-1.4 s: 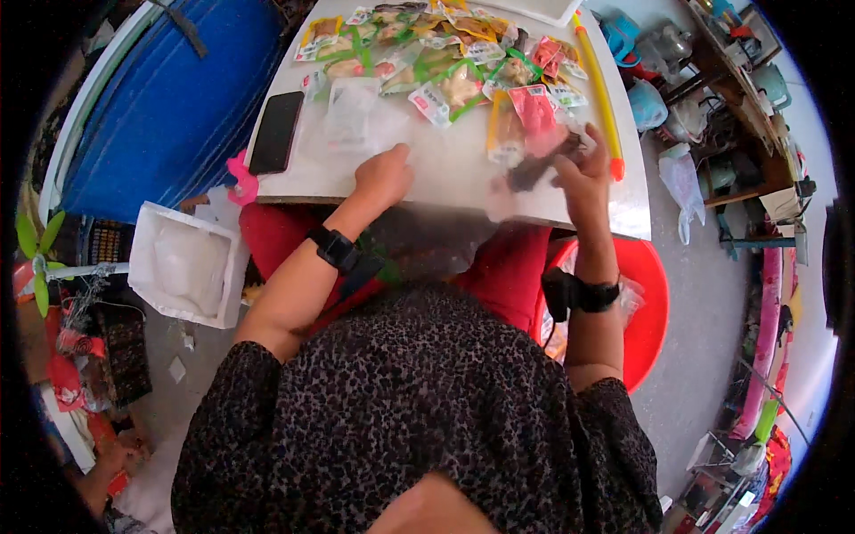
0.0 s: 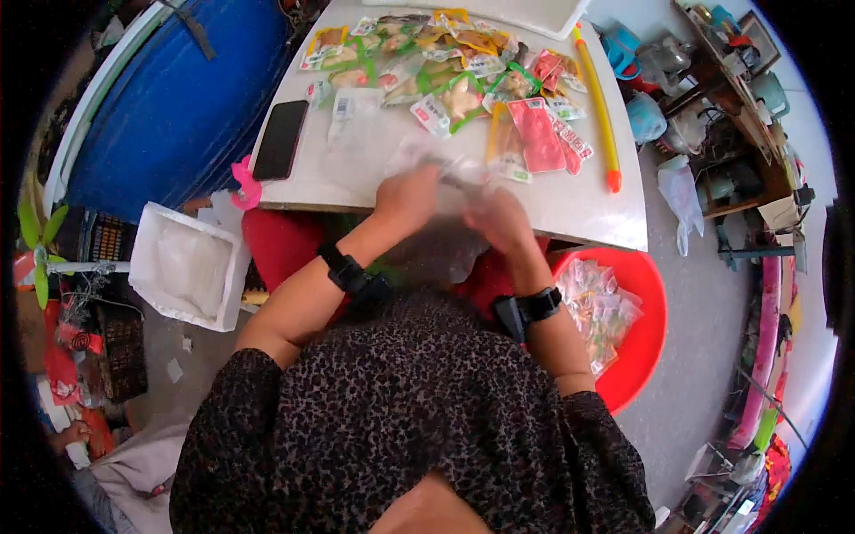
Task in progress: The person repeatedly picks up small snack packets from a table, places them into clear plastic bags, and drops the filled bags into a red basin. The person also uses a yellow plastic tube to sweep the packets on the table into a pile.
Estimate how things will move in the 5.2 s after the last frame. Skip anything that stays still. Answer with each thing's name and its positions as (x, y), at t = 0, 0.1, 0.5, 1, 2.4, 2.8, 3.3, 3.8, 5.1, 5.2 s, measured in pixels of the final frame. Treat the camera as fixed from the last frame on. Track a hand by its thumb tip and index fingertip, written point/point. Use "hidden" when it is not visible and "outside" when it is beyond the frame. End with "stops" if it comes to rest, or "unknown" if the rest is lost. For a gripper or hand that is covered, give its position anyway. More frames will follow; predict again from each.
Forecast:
clear plastic bag: (385, 163) (387, 158) (381, 155) (380, 156) (380, 156) (379, 154) (379, 154) (382, 158) (403, 167) (404, 166)
clear packet with dark snack: (448, 176) (421, 161) (391, 145) (394, 147) (394, 146) (394, 144) (394, 144) (393, 145) (397, 174) (396, 173)
clear packet with dark snack: hidden hidden hidden (525, 52) (543, 67) (475, 155) (504, 219) (503, 195) (407, 161) (408, 161)
left hand: (434, 185)/(432, 172) (436, 188)/(436, 174) (433, 181)/(437, 163) (436, 188)/(440, 166) (440, 187)/(437, 173) (448, 176)/(454, 169) (466, 215)/(475, 205) (433, 185)/(425, 184) (444, 212)/(440, 208) (440, 211)/(438, 207)
right hand: (468, 210)/(473, 198) (450, 210)/(456, 191) (438, 179)/(442, 180) (526, 63)/(527, 59) (546, 79)/(546, 76) (470, 194)/(477, 178) (554, 209)/(548, 204) (546, 215)/(544, 210) (437, 229)/(440, 219) (437, 219)/(441, 216)

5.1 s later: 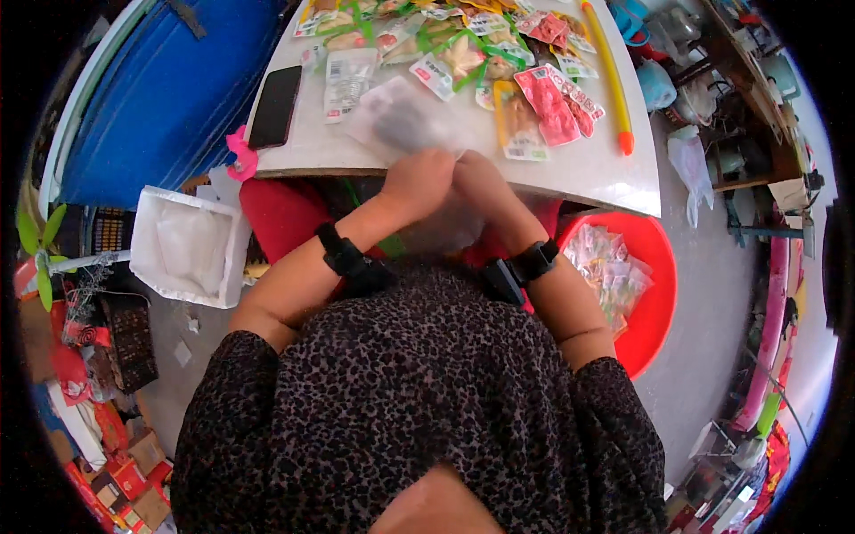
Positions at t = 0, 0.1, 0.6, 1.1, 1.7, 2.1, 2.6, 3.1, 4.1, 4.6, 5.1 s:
clear plastic bag: (403, 125) (404, 125) (400, 125) (423, 138) (609, 186) (616, 305) (606, 279) hidden hidden hidden hidden
clear packet with dark snack: (397, 132) (396, 131) (392, 129) (411, 142) (608, 192) hidden hidden hidden hidden hidden hidden
clear packet with dark snack: (407, 120) (408, 119) (404, 119) (422, 131) (620, 176) hidden hidden hidden hidden hidden hidden
clear plastic bag: hidden hidden hidden hidden hidden hidden hidden hidden (186, 238) (246, 162) (373, 121)
left hand: (449, 171)/(445, 168) (444, 170)/(442, 166) (442, 172)/(436, 168) (438, 195)/(437, 189) (407, 215)/(406, 205) (369, 226)/(366, 220) (368, 226)/(364, 221) (298, 196)/(296, 190) (197, 240)/(198, 241) (211, 159)/(224, 152) (301, 102)/(307, 107)
right hand: (442, 190)/(445, 179) (441, 178)/(445, 176) (429, 182)/(427, 187) (438, 165)/(428, 160) (631, 233)/(635, 217) (617, 319)/(618, 313) (604, 314)/(609, 313) (629, 218)/(631, 214) (504, 168)/(503, 162) (453, 158)/(454, 147) (438, 145)/(436, 146)

